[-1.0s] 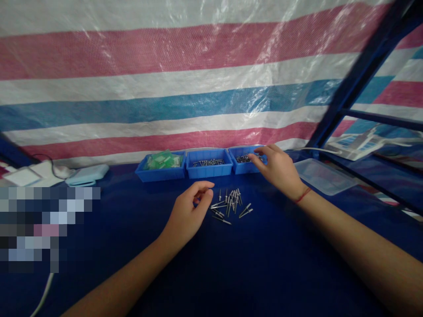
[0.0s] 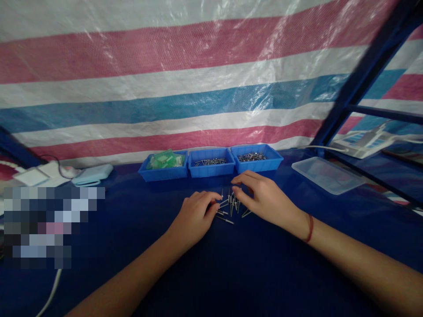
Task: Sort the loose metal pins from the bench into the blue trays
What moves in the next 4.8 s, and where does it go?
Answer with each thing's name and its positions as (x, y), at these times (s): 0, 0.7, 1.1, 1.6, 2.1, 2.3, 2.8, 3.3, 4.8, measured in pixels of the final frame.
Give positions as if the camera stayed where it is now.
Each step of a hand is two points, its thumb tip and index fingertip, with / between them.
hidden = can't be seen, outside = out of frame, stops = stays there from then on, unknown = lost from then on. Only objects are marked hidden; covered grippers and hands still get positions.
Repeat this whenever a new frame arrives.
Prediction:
metal pin: hidden (223, 194) (223, 194) (222, 185) hidden hidden hidden hidden hidden
metal pin: hidden hidden hidden hidden (219, 208) (219, 207) (224, 193) (226, 194) hidden
left hand: (217, 204)/(223, 202) (224, 199)/(229, 198) (222, 198)/(224, 196) (217, 192)/(219, 191) (220, 209)/(219, 209) (219, 207)/(218, 208) (222, 199)/(224, 202) (224, 201)/(227, 202) (215, 212)/(213, 216)
right hand: (236, 188)/(231, 185) (227, 195)/(224, 197) (228, 195)/(226, 197) (232, 187)/(230, 195) (254, 160)/(252, 161) (244, 174)/(240, 174) (227, 195)/(224, 198) (227, 195)/(224, 197) (248, 170)/(245, 173)

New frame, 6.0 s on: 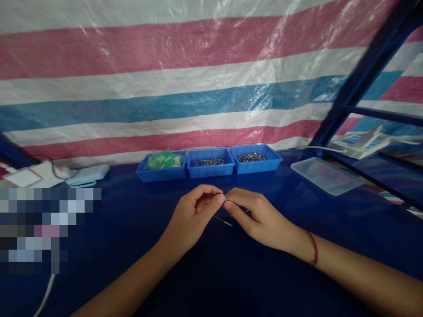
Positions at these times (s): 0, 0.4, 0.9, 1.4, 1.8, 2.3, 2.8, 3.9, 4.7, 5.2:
metal pin: (225, 199) (225, 198) (223, 193) (233, 194) hidden hidden hidden hidden hidden hidden
metal pin: (223, 221) (223, 221) (223, 221) (223, 221) (226, 221) (227, 198) (224, 198) (228, 194) hidden hidden
metal pin: hidden hidden hidden hidden hidden hidden hidden hidden (219, 201) (220, 229)
left hand: (222, 198)/(223, 197) (222, 198)/(222, 200) (220, 197)/(221, 194) (216, 193)/(220, 193) (222, 219)/(223, 218) (216, 198)/(219, 201) (221, 198)/(222, 196) (221, 198)/(225, 200) (214, 200)/(215, 203) (221, 202)/(224, 201)
right hand: (225, 205)/(229, 218) (226, 204)/(227, 216) (229, 198)/(222, 197) (233, 196)/(230, 197) (254, 161)/(251, 156) (228, 202)/(224, 203) (225, 204)/(228, 218) (232, 199)/(226, 200) (234, 192)/(229, 190) (223, 206)/(224, 216)

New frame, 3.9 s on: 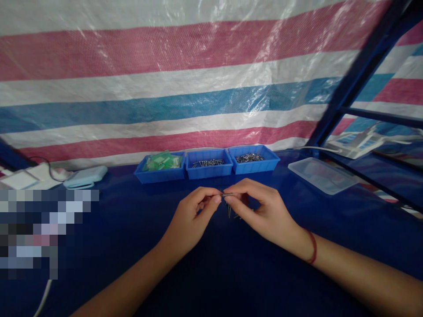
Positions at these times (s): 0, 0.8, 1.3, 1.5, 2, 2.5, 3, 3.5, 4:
metal pin: hidden (217, 201) (218, 229) (218, 229) (220, 211) (222, 196) (224, 196) (219, 193) (238, 162)
left hand: (219, 198)/(223, 200) (212, 201)/(213, 204) (219, 202)/(222, 201) (211, 195)/(215, 193) (223, 204)/(226, 203) (220, 195)/(225, 206) (224, 198)/(229, 204) (221, 199)/(219, 194) (224, 203)/(223, 196)
right hand: (230, 199)/(224, 200) (231, 192)/(227, 190) (221, 206)/(222, 216) (222, 219)/(214, 219) (224, 208)/(217, 210) (227, 200)/(220, 196) (226, 198)/(225, 199) (225, 196)/(222, 195) (244, 165)/(241, 168)

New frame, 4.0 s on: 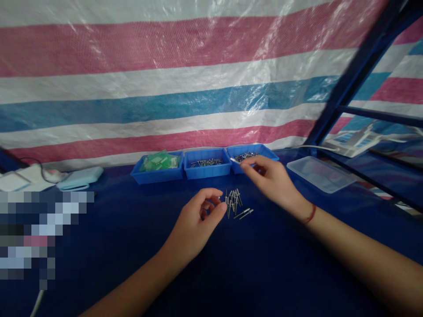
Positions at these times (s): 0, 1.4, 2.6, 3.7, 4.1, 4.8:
metal pin: hidden (224, 212) (224, 212) (222, 198) (220, 200) (224, 192)
left hand: (223, 204)/(223, 197) (218, 198)/(219, 194) (216, 196)/(221, 197) (217, 198)/(216, 190) (217, 197)/(217, 196) (217, 196)/(219, 194)
right hand: (243, 165)/(240, 167) (223, 202)/(220, 209) (230, 199)/(227, 201) (225, 203)/(223, 210) (221, 204)/(221, 215) (225, 198)/(222, 195)

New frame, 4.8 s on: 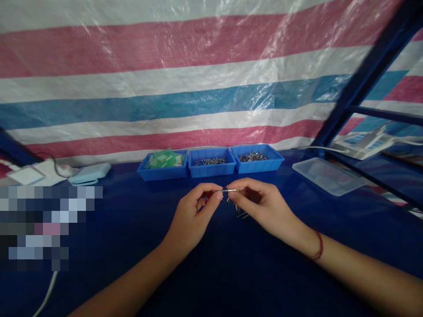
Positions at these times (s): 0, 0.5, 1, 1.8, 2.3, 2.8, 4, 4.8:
metal pin: hidden hidden hidden (246, 216) (232, 197) (230, 196) (229, 189) hidden
left hand: (222, 194)/(223, 192) (215, 183)/(221, 184) unknown
right hand: (230, 196)/(226, 193) (255, 156)/(254, 148) (253, 169)/(249, 156) (252, 216)/(249, 223) (235, 199)/(232, 201) (229, 203)/(225, 204) (239, 190)/(234, 190) (246, 179)/(240, 180)

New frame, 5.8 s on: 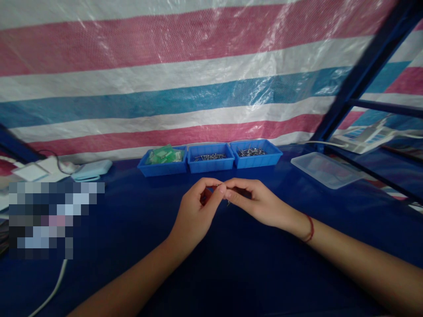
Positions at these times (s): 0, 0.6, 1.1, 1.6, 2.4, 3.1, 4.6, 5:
left hand: (223, 188)/(223, 189) (221, 187)/(223, 184) (224, 188)/(225, 180) (227, 200)/(226, 201) (224, 190)/(224, 185) (222, 190)/(222, 192) (228, 202)/(229, 197) (225, 201)/(225, 200)
right hand: (224, 194)/(218, 198) (227, 186)/(222, 184) (246, 170)/(238, 167) (244, 170)/(239, 168) (229, 190)/(227, 194) (223, 198)/(225, 208) (259, 148)/(260, 145) (248, 163)/(245, 161)

